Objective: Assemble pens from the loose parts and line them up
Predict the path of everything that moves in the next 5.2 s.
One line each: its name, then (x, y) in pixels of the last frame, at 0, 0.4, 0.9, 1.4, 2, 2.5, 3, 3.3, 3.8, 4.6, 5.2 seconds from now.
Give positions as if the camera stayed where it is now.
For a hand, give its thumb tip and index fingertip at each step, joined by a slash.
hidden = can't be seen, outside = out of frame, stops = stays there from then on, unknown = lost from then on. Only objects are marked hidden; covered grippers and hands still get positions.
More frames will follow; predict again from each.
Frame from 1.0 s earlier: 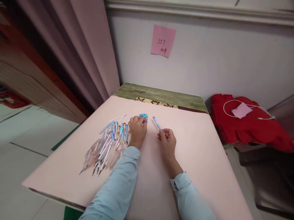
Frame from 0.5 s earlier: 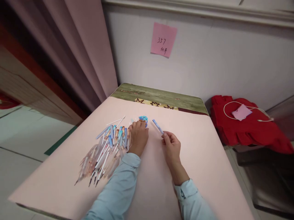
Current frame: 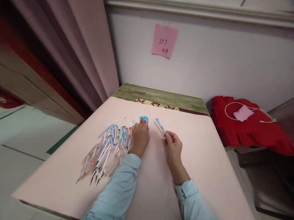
blue pen: (161, 126) (160, 128) (156, 130) (156, 130) (150, 133) (150, 133) (149, 133) (149, 133) (149, 133) (154, 129) (193, 125)
small blue end cap: hidden (142, 121) (146, 123) (147, 124) (146, 124) (146, 124) (146, 124) (146, 124) (145, 123) (153, 118) (193, 117)
left hand: (147, 129)/(149, 128) (142, 121)/(141, 120) (146, 122)/(146, 120) (145, 122)/(146, 120) (143, 121)/(143, 120) (145, 121)/(145, 121) (145, 122)/(145, 122) (145, 122)/(145, 121) (145, 122)/(144, 121) (138, 118)/(140, 119) (158, 176)/(161, 174)
right hand: (167, 133)/(166, 133) (167, 134)/(166, 133) (165, 135)/(164, 134) (164, 135)/(164, 134) (152, 143)/(153, 140) (151, 143)/(153, 143) (151, 142)/(152, 143) (150, 143)/(152, 143) (150, 143)/(152, 141) (156, 140)/(156, 137) (194, 131)/(195, 133)

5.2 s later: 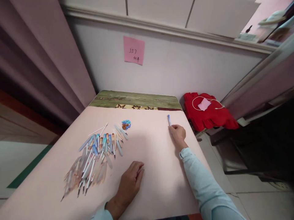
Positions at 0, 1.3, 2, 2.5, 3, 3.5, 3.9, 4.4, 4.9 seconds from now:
blue pen: (170, 122) (172, 126) (171, 126) (172, 125) (171, 125) (170, 126) (172, 130) stops
small blue end cap: (169, 116) (171, 118) (171, 118) (171, 118) (169, 118) (169, 120) stops
left hand: (142, 171)/(145, 168) (143, 203)/(148, 177) (137, 211)/(143, 198) (134, 199)/(141, 195) (133, 199)/(142, 196) (133, 198)/(142, 195) (134, 200)/(142, 195) (100, 177)/(102, 174) (78, 174)/(74, 173)
right hand: (171, 127)/(172, 128) (197, 164)/(208, 158) (175, 134)/(178, 135) (174, 131)/(176, 133) (174, 132)/(174, 133) (172, 133)/(173, 135) (180, 129)/(178, 132) (132, 144)/(132, 146) (132, 143)/(132, 144)

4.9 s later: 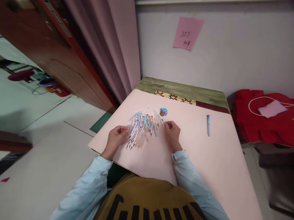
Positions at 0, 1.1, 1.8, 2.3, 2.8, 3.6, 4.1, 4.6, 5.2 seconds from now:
blue upper pen section: hidden (149, 119) (149, 125) (138, 131) (141, 132) (143, 129) (139, 130) (142, 131) (150, 135)
white pen refill: hidden hidden hidden hidden (157, 119) (163, 128) (161, 127) (156, 127) hidden
left hand: (130, 131)/(127, 130) (154, 122)/(151, 123) (152, 125)/(149, 127) (137, 128)/(136, 127) (142, 131)/(142, 131) (145, 131)/(144, 130) (139, 129)/(138, 126) (141, 131)/(142, 126) (151, 138)/(151, 135)
right hand: (166, 124)/(165, 124) (160, 125)/(158, 125) (170, 120)/(168, 122) (164, 126)/(162, 125) (160, 125)/(160, 127) (170, 141)/(170, 143) (170, 140)/(169, 143) (160, 134)/(162, 138) (153, 139)/(153, 136)

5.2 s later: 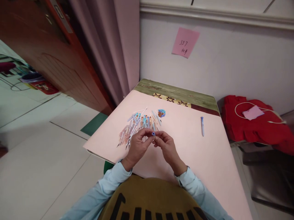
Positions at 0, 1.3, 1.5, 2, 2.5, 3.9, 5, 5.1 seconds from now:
blue upper pen section: (153, 134) (134, 134) (134, 134) (133, 134) (132, 135) (130, 136) (151, 134) (152, 135)
left hand: (154, 137)/(154, 134) (134, 135)/(133, 134) (134, 134)/(132, 134) (133, 134)/(131, 134) (132, 135)/(130, 135) (130, 135)/(129, 135) (152, 134)/(150, 133) (153, 135)/(151, 134)
right hand: (156, 137)/(155, 135) (153, 130)/(152, 127) (146, 129)/(145, 126) (154, 127)/(155, 125) (152, 127)/(150, 126) (143, 124)/(143, 125) (157, 137)/(155, 138) (157, 139)/(155, 139)

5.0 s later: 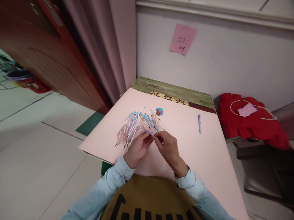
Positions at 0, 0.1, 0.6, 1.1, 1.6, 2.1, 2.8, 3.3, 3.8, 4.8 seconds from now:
blue upper pen section: (150, 133) (150, 134) (149, 135) (137, 130) (143, 128) (149, 138) (148, 133) (148, 136) (148, 135) (141, 133)
white pen refill: (155, 136) (155, 136) (153, 127) hidden hidden hidden hidden hidden hidden hidden
white pen refill: hidden hidden hidden hidden (152, 125) (152, 126) (152, 133) (153, 137) (160, 127) (155, 119)
left hand: (151, 132)/(148, 132) (151, 134)/(149, 133) (148, 135)/(147, 133) (134, 130)/(134, 127) (141, 129)/(142, 125) (147, 139)/(147, 135) (146, 134)/(146, 131) (149, 137)/(149, 134) (146, 135)/(146, 132) (139, 134)/(138, 132)
right hand: (156, 136)/(154, 137) (155, 137)/(154, 138) (157, 134)/(158, 137) (149, 131)/(148, 132) (157, 131)/(157, 133) (157, 135)/(156, 133) (155, 137)/(154, 137) (153, 138)/(152, 137) (164, 133)/(165, 133) (155, 128)/(158, 128)

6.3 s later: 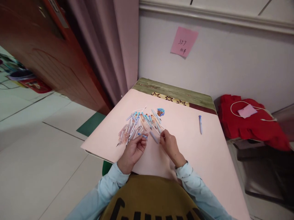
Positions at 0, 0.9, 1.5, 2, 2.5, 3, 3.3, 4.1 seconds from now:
blue upper pen section: (144, 136) (148, 137) (147, 128) (148, 128) (153, 133) (151, 129) stops
white pen refill: (158, 126) (156, 136) (155, 130) (155, 130) hidden hidden hidden hidden
pale lavender pen barrel: (154, 137) (160, 137) (165, 137) (166, 137) (162, 136) (163, 137) (163, 138) (166, 137)
left hand: (142, 136)/(143, 134) (157, 139)/(155, 135) (148, 128)/(148, 127) (148, 128)/(149, 127) (153, 130)/(154, 129) (150, 130)/(152, 128) (149, 129)/(150, 127) (154, 131)/(154, 130)
right hand: (163, 137)/(160, 137) (158, 138)/(160, 136) (169, 142)/(167, 139) (169, 141)/(167, 138) (165, 140)/(163, 137) (167, 144)/(165, 141) (167, 144)/(166, 141) (168, 140)/(169, 138)

